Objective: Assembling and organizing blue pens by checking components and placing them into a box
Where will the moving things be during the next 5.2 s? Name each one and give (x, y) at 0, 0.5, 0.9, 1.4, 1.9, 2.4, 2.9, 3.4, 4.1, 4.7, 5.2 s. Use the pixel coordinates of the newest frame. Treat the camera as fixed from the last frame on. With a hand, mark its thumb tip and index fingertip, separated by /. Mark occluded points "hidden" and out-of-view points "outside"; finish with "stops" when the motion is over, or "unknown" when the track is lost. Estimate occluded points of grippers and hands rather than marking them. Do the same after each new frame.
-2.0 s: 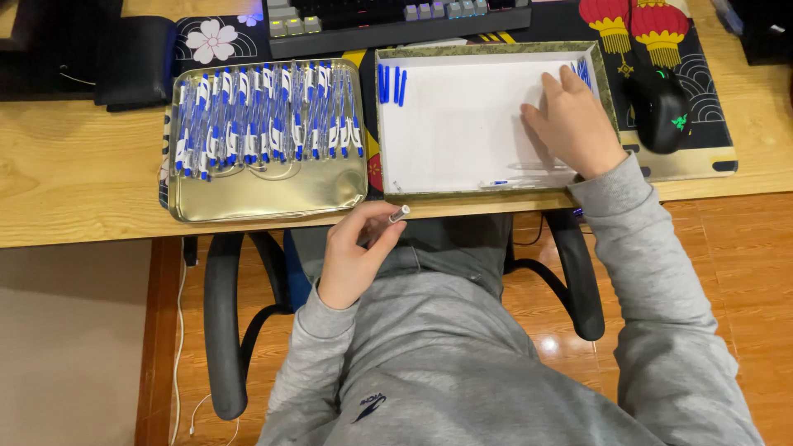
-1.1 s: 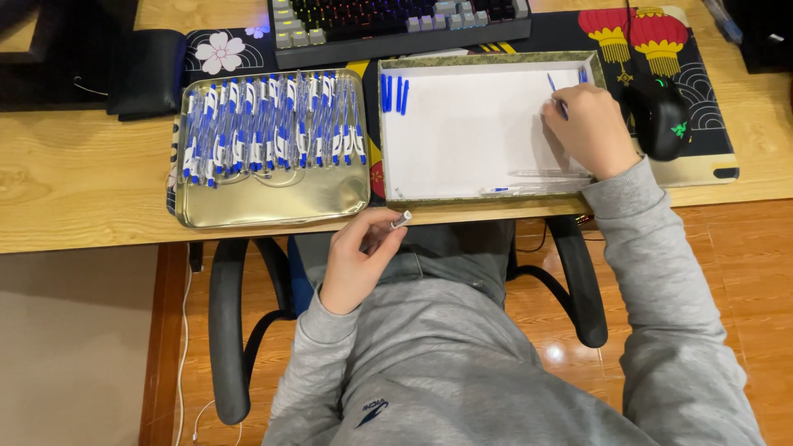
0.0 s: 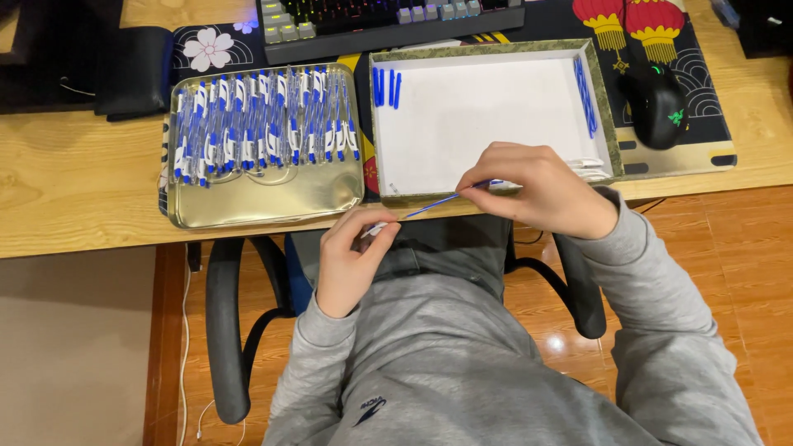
clear pen barrel with white clip: (374, 230) (387, 234) (380, 229) (383, 230) (375, 228) (375, 230) (376, 231) (374, 229) (376, 233) (377, 242) (396, 248)
thin blue ink refill: (446, 199) (437, 212) (432, 202) (414, 221) hidden hidden hidden hidden hidden hidden hidden
blue pen plunger: (398, 90) (398, 90) (398, 90) (398, 90) (418, 93) (434, 95) (429, 90) (424, 85) (403, 91) (412, 216) (424, 234)
left hand: (396, 223)/(397, 215) (406, 228)/(410, 220) (397, 224)/(400, 215) (404, 228)/(395, 205) (396, 225)/(387, 205) (396, 225)/(395, 212) (396, 228)/(396, 218) (393, 226)/(394, 217) (397, 228)/(396, 218) (404, 232)/(402, 220) (416, 242)/(418, 232)
right hand: (466, 191)/(456, 190) (451, 204)/(447, 205) (456, 193)/(450, 194) (422, 221)/(424, 219) (414, 112)/(385, 82) (438, 123)/(430, 122) (445, 103)/(449, 117) (420, 66)/(419, 80) (393, 79)/(398, 91) (421, 216)/(424, 199) (432, 234)/(432, 224)

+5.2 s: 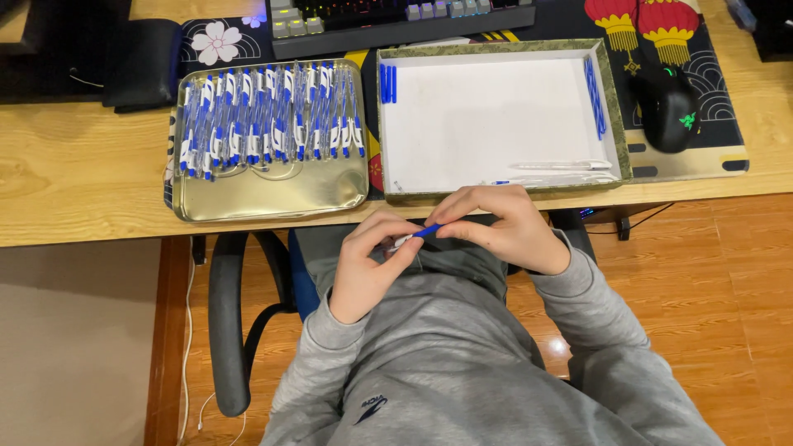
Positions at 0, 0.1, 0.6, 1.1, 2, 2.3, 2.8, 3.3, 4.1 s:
clear pen barrel with white clip: (399, 244) (402, 244) (403, 243) (405, 241) (376, 240) (376, 237) (372, 236) (381, 239) (378, 237)
black computer mouse: (667, 108) (667, 108) (667, 108) (667, 108) (668, 92) (676, 95) (670, 96) stops
left hand: (419, 239)/(422, 229) (422, 240)/(423, 229) (421, 240)/(422, 230) (421, 240)/(423, 228) (355, 204)/(376, 229) (349, 212)/(384, 209) (351, 209)/(374, 230) (355, 210)/(376, 227) (364, 210)/(382, 224)
right hand: (436, 231)/(436, 221) (438, 233)/(435, 227) (427, 240)/(431, 232) (429, 238)/(422, 235) (650, 87)/(683, 49) (660, 84)/(690, 57) (653, 88)/(681, 62) stops

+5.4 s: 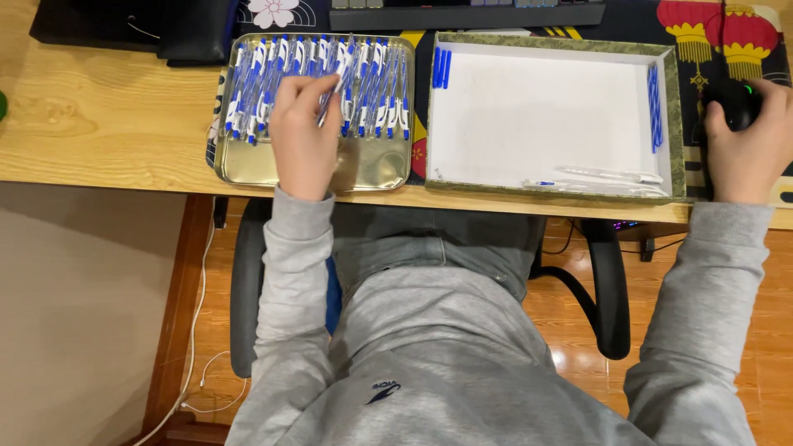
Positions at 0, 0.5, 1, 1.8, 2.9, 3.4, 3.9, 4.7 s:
clear pen barrel with white clip: (336, 82) (349, 56) hidden hidden hidden hidden hidden hidden
clear pen barrel with white clip: (608, 175) (608, 175) (611, 167) (519, 201) hidden hidden hidden (315, 198)
left hand: (337, 94)/(335, 74) (350, 85)/(360, 86) (383, 96)/(379, 91) (471, 230)/(470, 193) unknown
right hand: (718, 105)/(751, 84) (713, 108)/(748, 83) (594, 170)/(589, 151) (520, 208)/(515, 189) (447, 182)/(437, 174) (446, 179)/(437, 172) (443, 168)/(434, 168) (442, 168)/(438, 166)

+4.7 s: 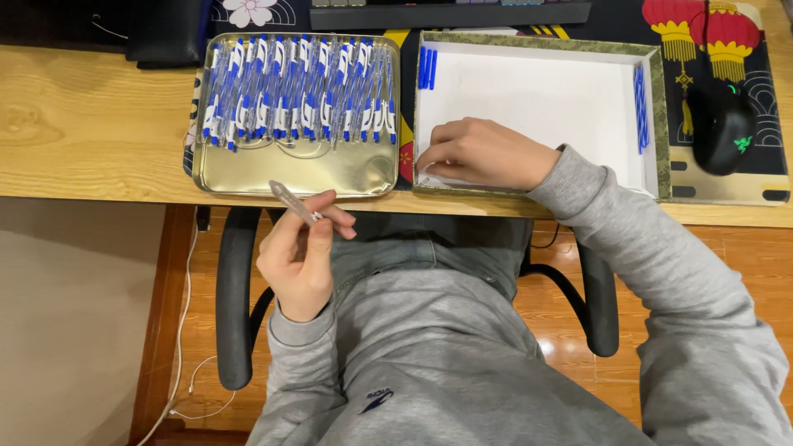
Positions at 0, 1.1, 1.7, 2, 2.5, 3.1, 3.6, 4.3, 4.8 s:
clear pen barrel with white clip: (297, 206) (424, 222) (424, 218) (422, 219) (425, 213) (406, 210) stops
left hand: (328, 217)/(333, 195) (419, 222)/(437, 199) (417, 216)/(442, 198) (418, 217)/(440, 198) (424, 219)/(442, 193) (413, 218)/(417, 184) (409, 216)/(408, 181) (411, 216)/(414, 182) (415, 217)/(417, 185)
right hand: (429, 171)/(425, 169) (460, 195)/(468, 193) (456, 202)/(466, 200) (454, 206)/(463, 203) (481, 165)/(476, 144) (577, 118)/(603, 92) (583, 114)/(604, 93) (586, 119)/(606, 98) (601, 111)/(615, 119)

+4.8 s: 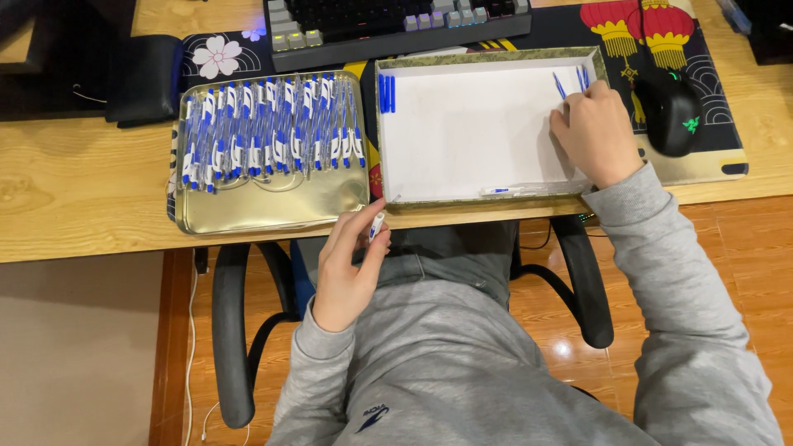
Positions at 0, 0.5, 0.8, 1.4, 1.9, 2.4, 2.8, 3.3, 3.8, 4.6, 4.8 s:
clear pen barrel with white clip: (374, 229) (375, 230) (375, 230) (377, 242) (382, 246) (395, 249) (386, 242) (386, 241) (386, 244) (377, 248) (375, 245)
thin blue ink refill: (565, 98) (567, 101) (568, 109) (485, 172) (435, 231) (420, 239) hidden hidden hidden hidden hidden
blue pen plunger: (393, 94) (393, 94) (393, 94) (393, 94) (393, 94) (393, 94) (393, 94) (393, 95) (397, 133) (407, 225) (400, 233)
left hand: (385, 233)/(382, 203) (382, 234)/(382, 203) (383, 233)/(383, 202) (398, 234)/(401, 225) (406, 241)/(408, 231) (413, 245)/(416, 235) (402, 239)/(407, 225) stops
right hand: (557, 112)/(572, 117) (557, 115)/(568, 113) (565, 119)/(574, 115) (481, 173)/(486, 172) (447, 225)/(447, 226) (430, 237)/(438, 232) (395, 141)/(389, 135) (420, 120)/(390, 96) (416, 106)/(421, 120) (408, 231)/(408, 227) (411, 233)/(416, 231)

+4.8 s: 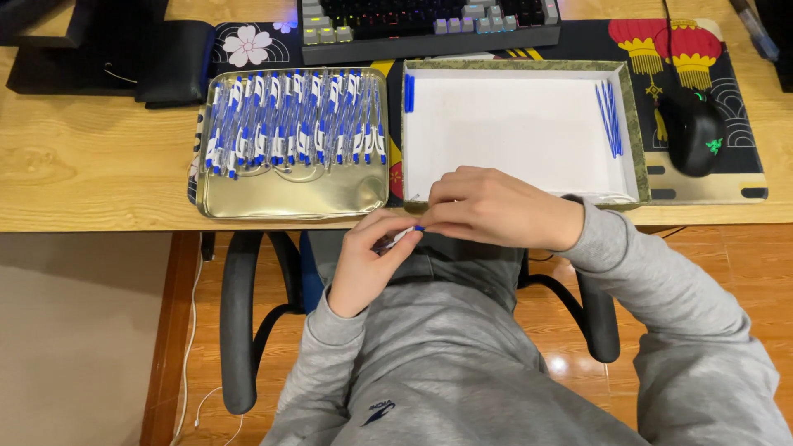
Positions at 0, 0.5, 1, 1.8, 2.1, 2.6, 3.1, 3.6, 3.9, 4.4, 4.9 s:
clear pen barrel with white clip: (394, 239) (396, 237) (404, 243) (380, 236) (391, 238) (393, 240) (395, 241) (401, 245) (401, 244) (383, 229) (338, 115)
blue pen plunger: (423, 228) (435, 217) (437, 228) hidden hidden hidden hidden hidden hidden hidden hidden
black computer mouse: (694, 133) (694, 133) (694, 133) (705, 119) (686, 119) (693, 122) stops
left hand: (419, 235)/(421, 222) (416, 234)/(420, 224) (424, 238)/(427, 230) (364, 206)/(384, 238) (361, 201)/(378, 230) (361, 205)/(379, 225) (373, 218)/(390, 235) (383, 224)/(394, 235) (385, 231)/(402, 232) (371, 207)/(398, 215) (338, 136)/(340, 105)
right hand: (433, 228)/(438, 227) (445, 224)/(436, 218) (443, 232)/(439, 232) (682, 96)/(704, 71) (671, 118)/(701, 87) (678, 121)/(708, 95) (678, 120)/(709, 86) stops

